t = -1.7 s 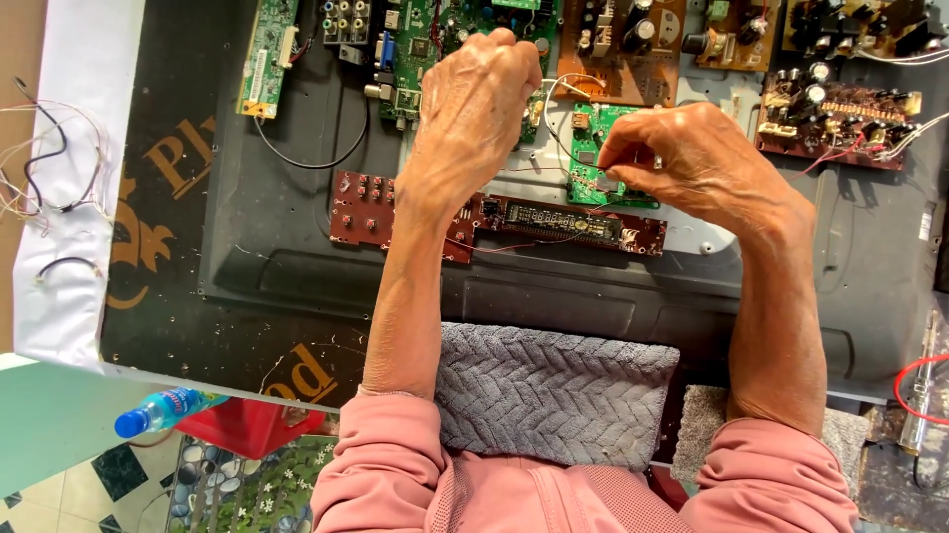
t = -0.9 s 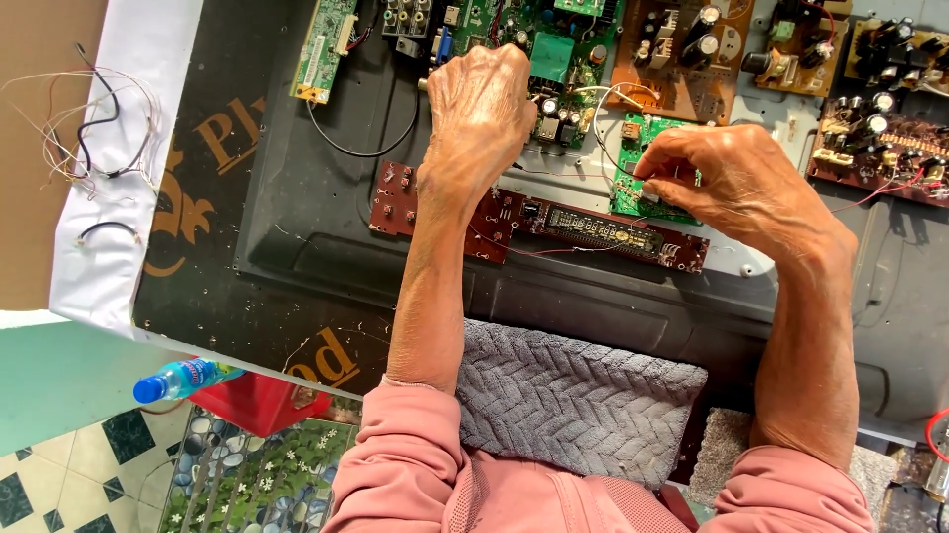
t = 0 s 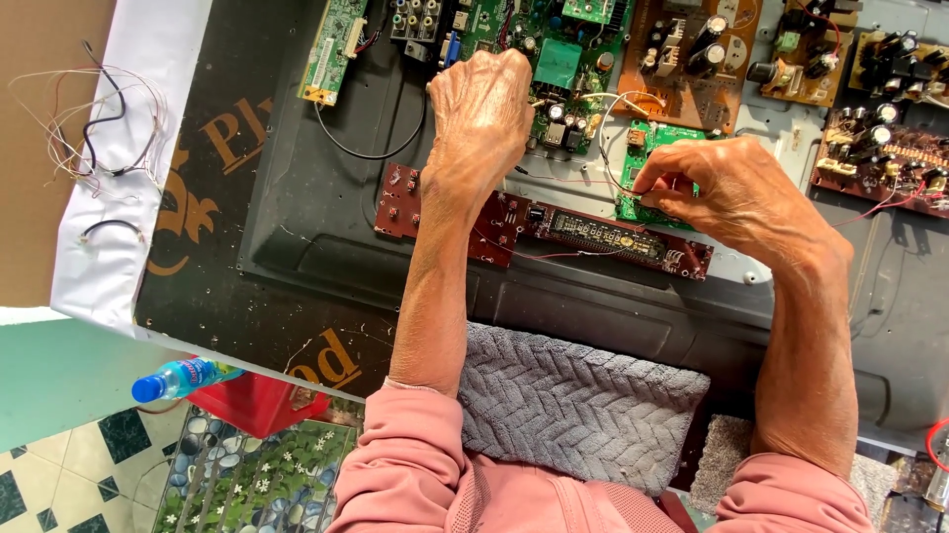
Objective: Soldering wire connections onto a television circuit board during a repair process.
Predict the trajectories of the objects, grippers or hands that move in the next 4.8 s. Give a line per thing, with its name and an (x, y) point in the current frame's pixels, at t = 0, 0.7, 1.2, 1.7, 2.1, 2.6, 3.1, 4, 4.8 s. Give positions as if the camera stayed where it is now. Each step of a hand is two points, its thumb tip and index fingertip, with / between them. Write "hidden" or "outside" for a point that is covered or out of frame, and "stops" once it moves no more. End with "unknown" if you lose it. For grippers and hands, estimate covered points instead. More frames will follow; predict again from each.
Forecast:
thin red and black wire: (638, 192) (610, 190) (661, 160) (650, 170) (614, 199) (621, 214) (597, 183) (613, 143) (612, 142)
left hand: (504, 101)/(506, 102) (494, 114)/(491, 134) (493, 118)/(490, 133) (511, 88)/(497, 121) (529, 82)/(513, 107) (511, 73)/(501, 89) (510, 97)/(495, 111) (498, 147)/(518, 144) (513, 138)/(519, 130)
right hand: (658, 196)/(642, 199) (638, 193)/(641, 195) (682, 162)/(678, 161) (672, 175)/(666, 171) (628, 202)/(627, 190) (629, 215)/(632, 214) (597, 187)/(598, 164) (615, 139)/(619, 142) (614, 137)/(616, 147)

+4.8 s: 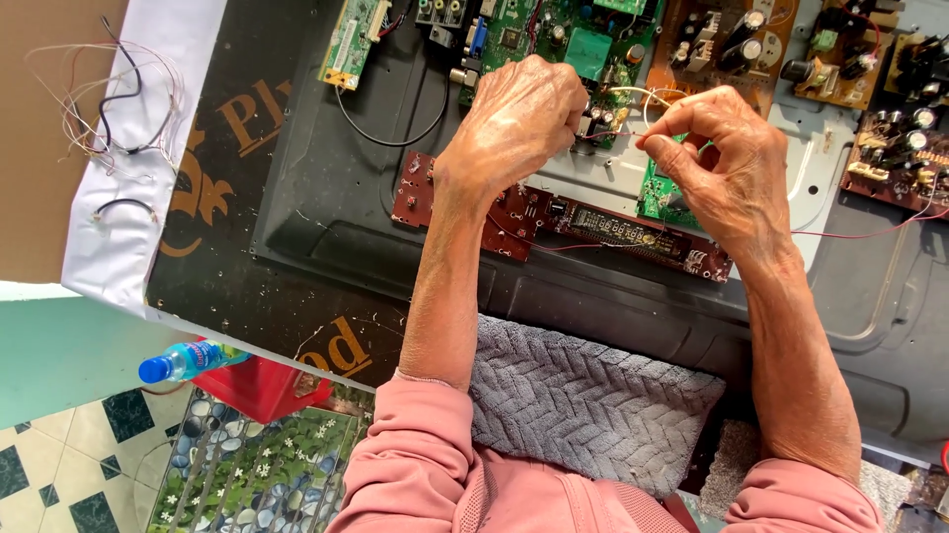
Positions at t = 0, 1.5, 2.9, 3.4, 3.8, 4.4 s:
thin red and black wire: (641, 139) (607, 174) (716, 220) stops
left hand: (539, 131)/(548, 123) outside (384, 118)/(386, 81) (418, 59)/(411, 44) (430, 43)/(443, 30) (663, 75)/(660, 76)
right hand: (646, 134)/(648, 144) (616, 176)/(619, 172) outside outside outside outside

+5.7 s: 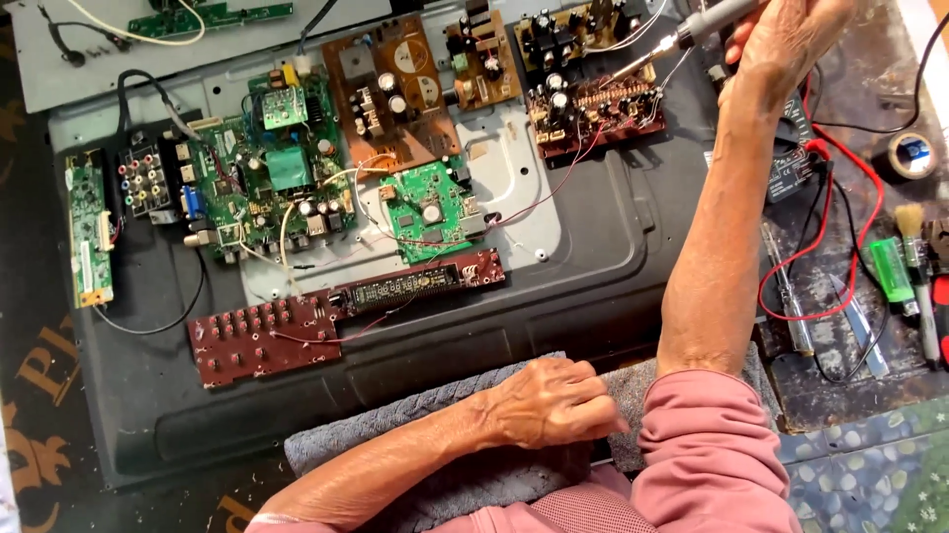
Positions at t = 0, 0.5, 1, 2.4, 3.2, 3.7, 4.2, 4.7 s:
grey and white soldering iron: (715, 18) (712, 19) (714, 17) (699, 25) (708, 23) (713, 23) (712, 17) outside
left hand: (630, 427)/(594, 416) (583, 350)/(582, 347) (549, 342)/(552, 304) stops

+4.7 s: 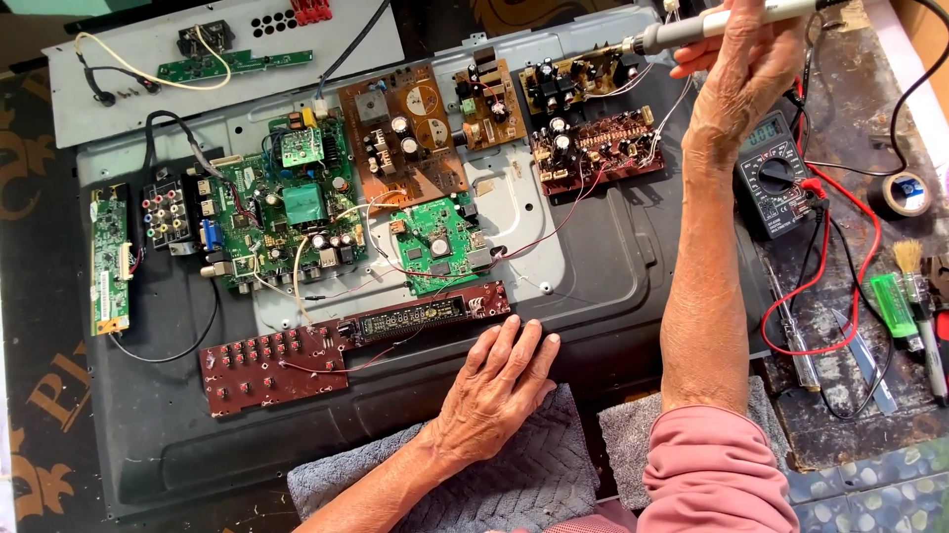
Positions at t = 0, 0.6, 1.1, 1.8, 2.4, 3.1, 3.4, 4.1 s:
grey and white soldering iron: (698, 28) (688, 34) (687, 37) (674, 34) (605, 44) (609, 34) (608, 34) (605, 53)
right hand: (753, 2)/(729, 11) (734, 4)/(721, 14) (740, 7)/(729, 17) outside/(708, 13) (643, 12)/(636, 14) (662, 8)/(643, 18) (660, 10)/(641, 17) (657, 15)/(630, 33)

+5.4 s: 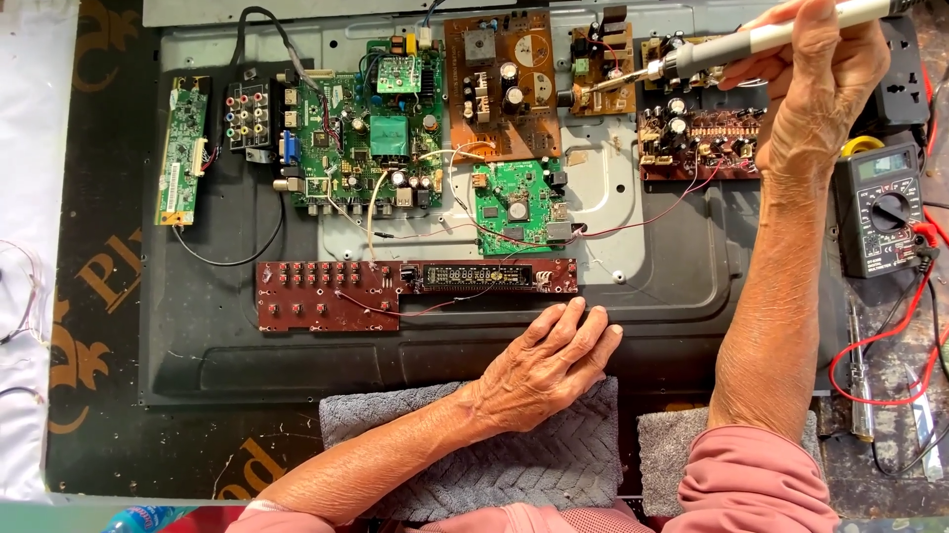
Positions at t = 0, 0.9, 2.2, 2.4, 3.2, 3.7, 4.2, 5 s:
grey and white soldering iron: (737, 46) (685, 76) (728, 71) (721, 73) (706, 80) (694, 79) (637, 96) (626, 100)
right hand: (813, 11)/(767, 30) (739, 34)/(706, 54) (803, 22)/(763, 43) (795, 22)/(759, 41) (779, 37)/(747, 33) (756, 27)/(716, 56) (693, 63)/(665, 78) (677, 76)/(658, 78)

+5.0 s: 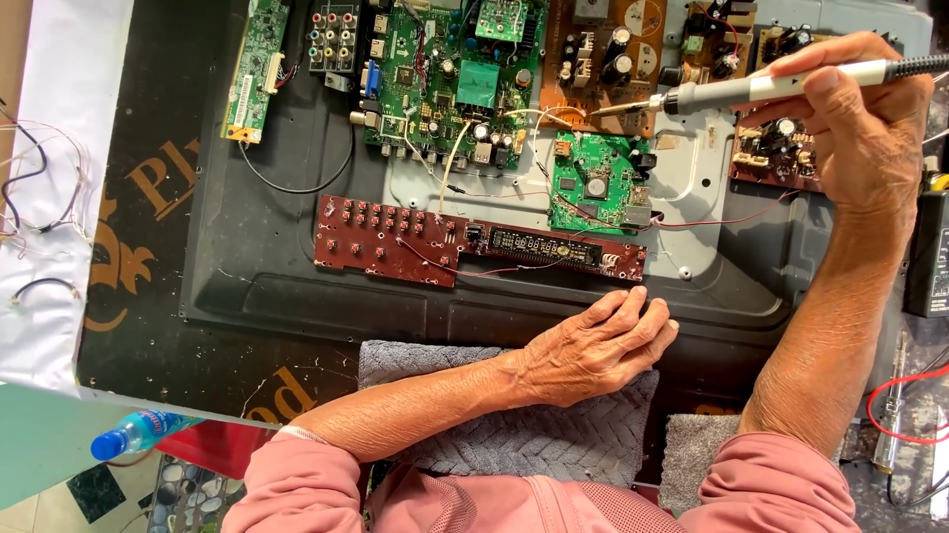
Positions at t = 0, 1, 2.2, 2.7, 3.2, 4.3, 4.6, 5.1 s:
grey and white soldering iron: (741, 90) (787, 37) (742, 26) (851, 22) (912, 33) (932, 28) (933, 30) (918, 34)
left hand: (641, 341)/(672, 322) (649, 341)/(674, 323) (654, 343)/(675, 323) (674, 359)/(680, 327) (681, 346)/(691, 341) (647, 432)/(638, 432) (638, 437)/(624, 438) (699, 451)/(664, 435)
right hand: (812, 72)/(782, 72) (848, 35)/(827, 30) (789, 56)/(769, 37) (928, 40)/(896, 33) outside outside outside outside

